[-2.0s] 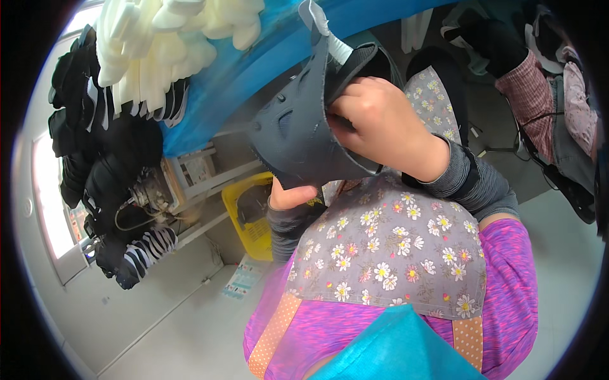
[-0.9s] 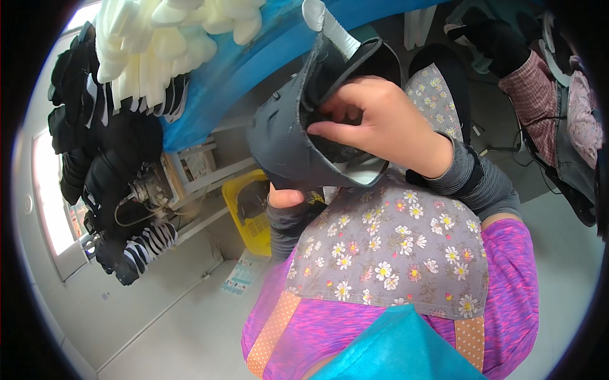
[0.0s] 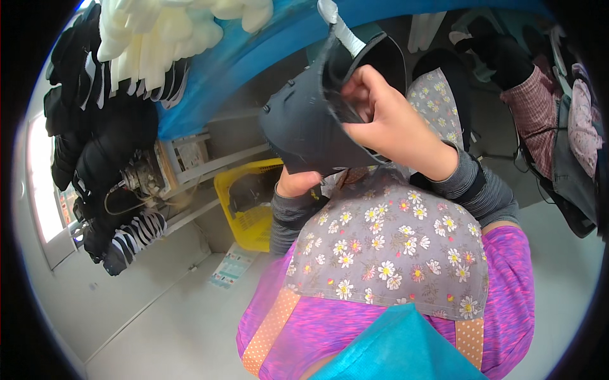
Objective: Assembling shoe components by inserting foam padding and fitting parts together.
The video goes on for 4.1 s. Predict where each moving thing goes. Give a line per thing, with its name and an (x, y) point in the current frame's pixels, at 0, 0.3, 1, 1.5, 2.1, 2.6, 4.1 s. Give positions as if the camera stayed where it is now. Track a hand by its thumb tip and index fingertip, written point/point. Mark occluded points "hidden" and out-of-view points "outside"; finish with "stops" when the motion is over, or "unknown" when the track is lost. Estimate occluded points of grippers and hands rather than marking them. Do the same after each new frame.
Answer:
dark navy shoe upper with white edge: (325, 106) (332, 108) (349, 130) (348, 131) (345, 134) (344, 137) (349, 148)
left hand: (303, 172)/(319, 120) (308, 160)/(325, 118) (310, 169)/(340, 146) (304, 136)/(292, 108) (316, 135)/(322, 111) (318, 123)/(322, 104) (321, 155)/(307, 128)
right hand: (333, 123)/(346, 103) (338, 129)/(336, 117) (358, 158)/(358, 143) (337, 154)/(356, 154) (350, 148)/(354, 147) (355, 155)/(346, 148) (350, 142)/(333, 141)

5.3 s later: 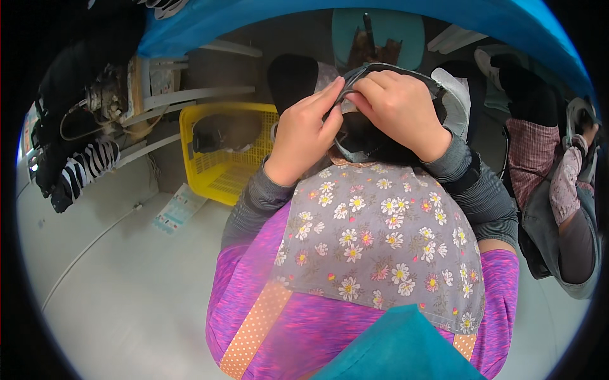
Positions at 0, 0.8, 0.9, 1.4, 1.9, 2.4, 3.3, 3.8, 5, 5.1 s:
dark navy shoe upper with white edge: (379, 122) (372, 121) (370, 120) (367, 123) (368, 117) (366, 122) (368, 119) (367, 119) (373, 109) (374, 109)
left hand: (335, 109)/(342, 78) (335, 107)/(342, 85) (336, 100)/(338, 83) (332, 108)/(354, 82) (343, 95)/(349, 75) (352, 102)/(360, 85) (349, 98)/(350, 88) (352, 101)/(364, 83) (349, 98)/(347, 80) (354, 96)/(351, 80)
right hand: (357, 101)/(368, 94) (366, 99)/(371, 94) (365, 98)/(374, 91) (369, 105)/(376, 103) (372, 104)/(381, 99) (372, 101)/(385, 103) (379, 107)/(395, 104) (384, 107)/(385, 105) (388, 85)/(404, 80) (388, 80)/(405, 76)

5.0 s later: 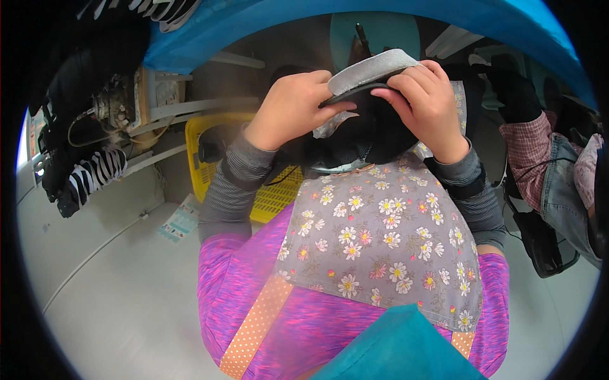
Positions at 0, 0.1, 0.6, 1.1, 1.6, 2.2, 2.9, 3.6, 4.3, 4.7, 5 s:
dark navy shoe upper with white edge: (366, 116) (366, 115) (358, 101) (273, 23) (300, 150) (308, 131) (317, 134) (319, 120) stops
left hand: (344, 106)/(341, 89) (348, 104)/(345, 88) (340, 74)/(325, 73) (236, 65)/(278, 64) (274, 135)/(260, 126) (337, 170)/(309, 175) (331, 118)/(312, 109) (326, 117)/(316, 108) (332, 102)/(324, 96) (342, 102)/(331, 95) (343, 96)/(331, 89)
right hand: (379, 92)/(393, 85) (378, 87)/(394, 81) (372, 52)/(395, 47) (376, 45)/outside (350, 109)/(336, 90) (373, 100)/(362, 93) (366, 110)/(365, 106) (370, 106)/(369, 102) (371, 107)/(368, 100) (363, 107)/(374, 106) (362, 102)/(375, 104)

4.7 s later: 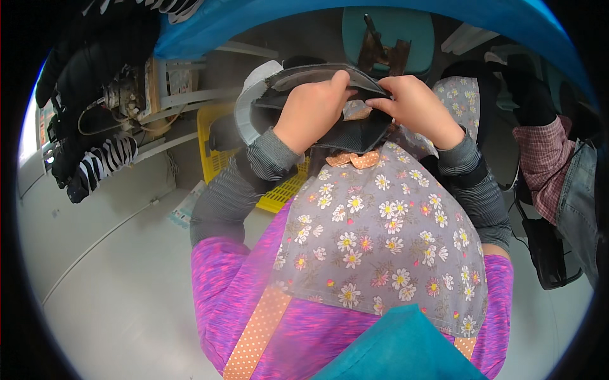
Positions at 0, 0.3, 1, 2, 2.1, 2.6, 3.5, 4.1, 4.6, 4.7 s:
dark navy shoe upper with white edge: (328, 112) (328, 111) (331, 110) (334, 107) (336, 108) (337, 100) (336, 105) (342, 86) (342, 95) (346, 100)
left hand: (352, 95)/(340, 88) (353, 89)/(341, 82) (358, 84)/(348, 79) (359, 88)/(348, 91) (358, 84)/(342, 85) (338, 88)/(326, 83) (329, 74)/(316, 73) (304, 61)/(294, 56) (286, 58)/(266, 66) (298, 63)/(267, 72)
right hand: (373, 101)/(385, 100) (372, 96)/(385, 98) (374, 85)/(372, 72) (375, 87)/(368, 78) (372, 88)/(373, 81) (379, 75)/(378, 66) (376, 75)/(366, 62) (369, 55)/(367, 42) (375, 60)/(376, 52) (367, 59)/(373, 51)

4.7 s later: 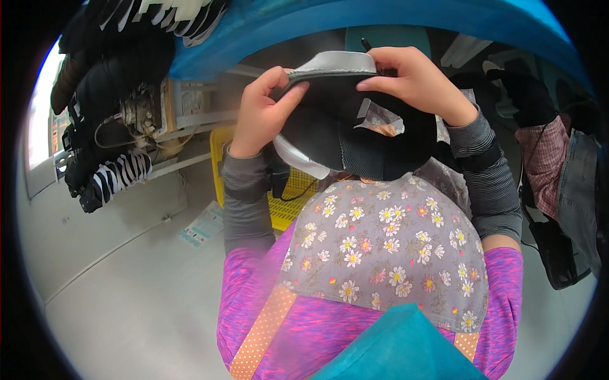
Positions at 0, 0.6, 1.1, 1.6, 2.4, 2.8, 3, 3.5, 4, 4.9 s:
dark navy shoe upper with white edge: (347, 119) (351, 115) (354, 72) (279, 69) (406, 107) (408, 127) (409, 124) (411, 124) (409, 128) (417, 124)
left hand: (304, 87)/(277, 95) (318, 85)/(299, 85) (298, 56)/(302, 34) (286, 44)/(304, 28) (355, 115)/(361, 82) (369, 136)/(374, 107) (372, 134)/(377, 106) (369, 134)/(370, 108) (372, 140)/(376, 109) (367, 138)/(373, 106)
right hand: (363, 81)/(369, 73) (371, 94)/(383, 80) (391, 24)/(401, 40) (344, 53)/(349, 35) (412, 116)/(387, 95) (400, 136)/(382, 114) (398, 131)/(383, 108) (391, 135)/(376, 108) (405, 120)/(383, 102) (410, 114)/(395, 86)

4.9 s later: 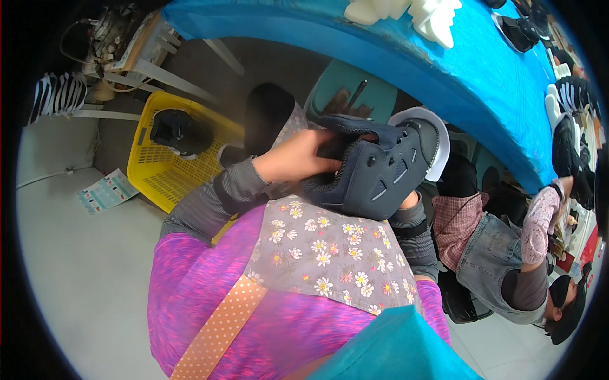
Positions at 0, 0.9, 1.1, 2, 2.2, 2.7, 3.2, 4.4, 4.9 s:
dark navy shoe upper with white edge: (379, 168) (337, 81) (303, 71) (292, 59) (273, 80) (242, 120) (273, 178) (412, 178) (408, 182)
left hand: (332, 164)/(346, 140) (323, 76)/(327, 66) (318, 63)/(346, 68) (316, 48)/(350, 70) (311, 45)/(352, 68) (303, 54)/(328, 58) (302, 60)/(304, 40) (371, 168)/(366, 157) (371, 167)/(368, 158)
right hand: (378, 159)/(372, 131) (370, 108)/(375, 93) (378, 102)/(380, 88) (344, 126)/(376, 102) (364, 107)/(385, 104) (351, 121)/(368, 108) (357, 100)/(368, 94) (415, 127)/(405, 118) (404, 156)/(407, 132)

